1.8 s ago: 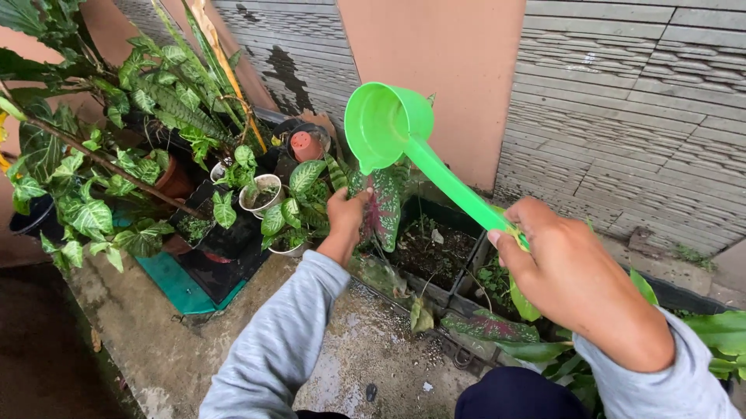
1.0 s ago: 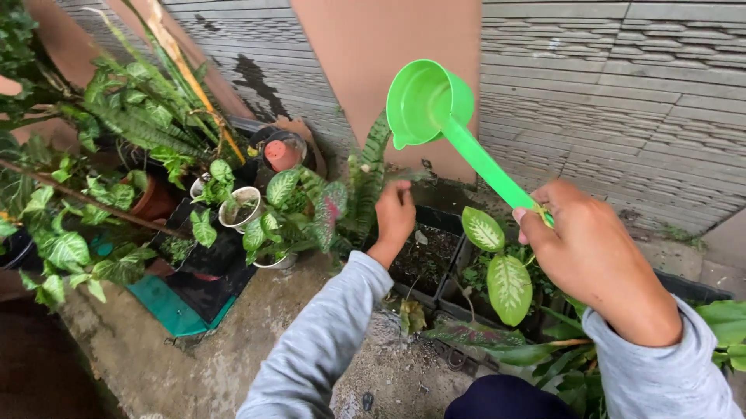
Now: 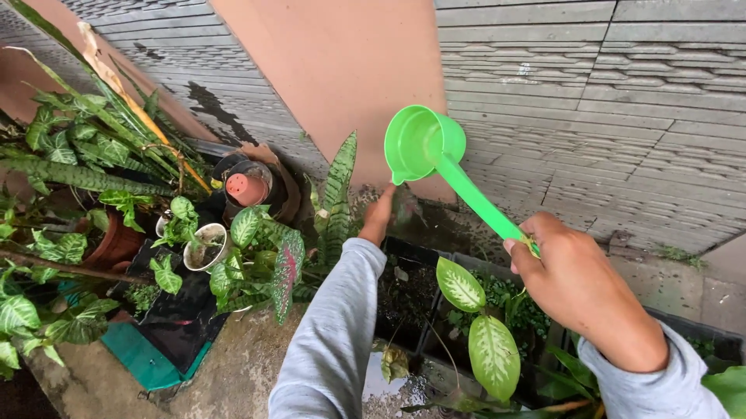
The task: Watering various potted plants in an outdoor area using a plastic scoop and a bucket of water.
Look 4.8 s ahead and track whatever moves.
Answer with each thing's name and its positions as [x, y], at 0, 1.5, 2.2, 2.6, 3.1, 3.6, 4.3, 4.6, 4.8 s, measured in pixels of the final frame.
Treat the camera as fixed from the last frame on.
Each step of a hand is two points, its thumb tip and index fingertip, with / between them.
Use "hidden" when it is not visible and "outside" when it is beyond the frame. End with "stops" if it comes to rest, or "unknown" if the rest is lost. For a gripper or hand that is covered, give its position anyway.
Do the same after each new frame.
green plastic scoop: [441, 162] [398, 185] [371, 243] [391, 253] [438, 244] [373, 259] [407, 266] [454, 252] [457, 248]
left hand: [391, 181]/[390, 205] [390, 196]/[376, 193] [367, 226]/[366, 221] [369, 249]/[367, 247] [421, 248]/[432, 251] [363, 255]/[364, 247] [376, 272]/[370, 258] [428, 271]/[433, 268] [430, 265]/[432, 258]
right hand: [512, 246]/[525, 253] [481, 276]/[487, 256] [473, 346]/[490, 337] [503, 368]/[517, 349] [554, 376]/[575, 357] [480, 365]/[499, 350] [534, 375]/[543, 365] [588, 376]/[599, 343] [589, 374]/[601, 350]

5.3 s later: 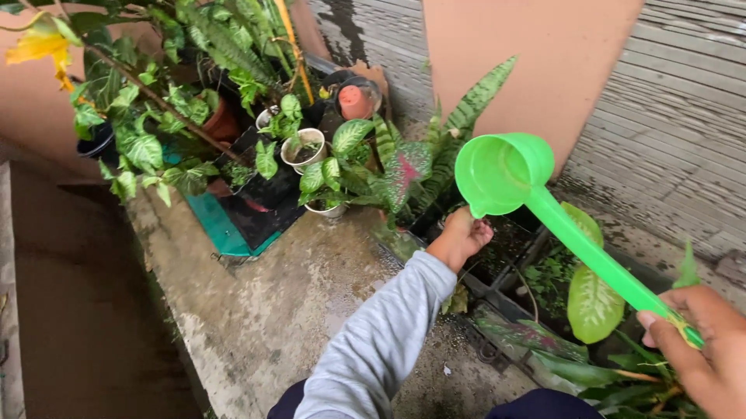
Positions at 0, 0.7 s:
green plastic scoop: [535, 196] [558, 212]
left hand: [482, 213]/[476, 213] [501, 233]/[507, 232]
right hand: [644, 317]/[650, 306] [661, 349]/[675, 335]

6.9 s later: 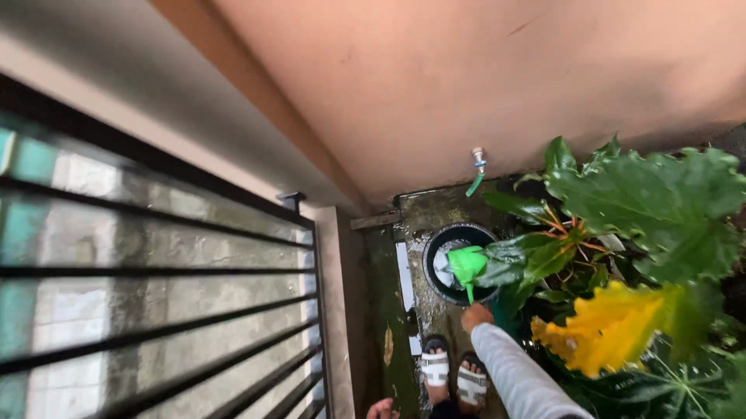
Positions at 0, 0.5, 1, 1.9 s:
green plastic scoop: [467, 270] [458, 259] [451, 257] [451, 257]
black bucket: [459, 263] [459, 263] [463, 263] [459, 216]
right hand: [467, 312]/[472, 309] [455, 310]/[458, 305] [488, 157]/[478, 173] [476, 153]/[477, 166]

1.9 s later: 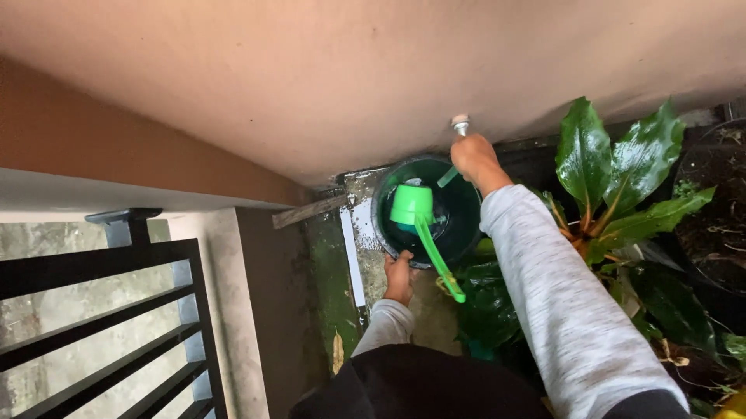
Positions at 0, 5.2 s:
green plastic scoop: [418, 220] [407, 337]
black bucket: [428, 213] [428, 230]
right hand: [460, 135]/[459, 152] outside

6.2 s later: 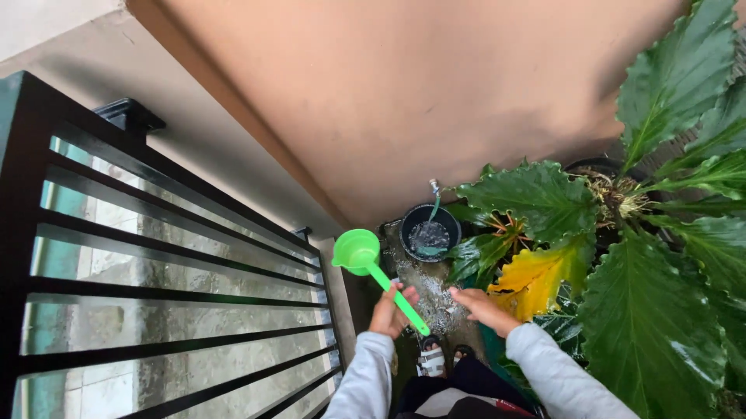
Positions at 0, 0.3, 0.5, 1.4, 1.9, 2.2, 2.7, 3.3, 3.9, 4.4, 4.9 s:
green plastic scoop: [369, 265] [390, 268] [393, 278] [476, 296] [478, 300] stops
left hand: [392, 284]/[399, 286] [411, 294]/[424, 294] [402, 303]/[418, 304] [351, 367]/[358, 372] [349, 365]/[354, 366] [343, 365]/[351, 368] [341, 371]/[347, 374] [341, 372]/[346, 373] [338, 377]/[343, 378] stops
right hand: [448, 288]/[448, 302] [416, 316]/[411, 323] [425, 327]/[420, 327] [489, 337]/[495, 343] [488, 338]/[493, 344] [486, 334]/[492, 343] [488, 339]/[495, 346] [488, 342]/[495, 349] [495, 347]/[507, 348] [505, 347]/[513, 350] [503, 347]/[511, 348]

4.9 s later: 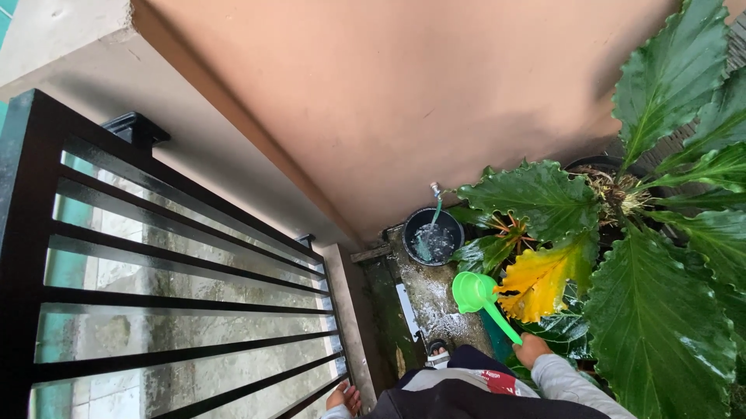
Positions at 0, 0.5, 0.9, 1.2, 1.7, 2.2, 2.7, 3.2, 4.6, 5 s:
right hand: [511, 344]/[519, 345] [513, 346]/[522, 350] [514, 350]/[524, 351] [515, 350]/[524, 352] [515, 352]/[524, 352] [514, 354]/[524, 354] stops

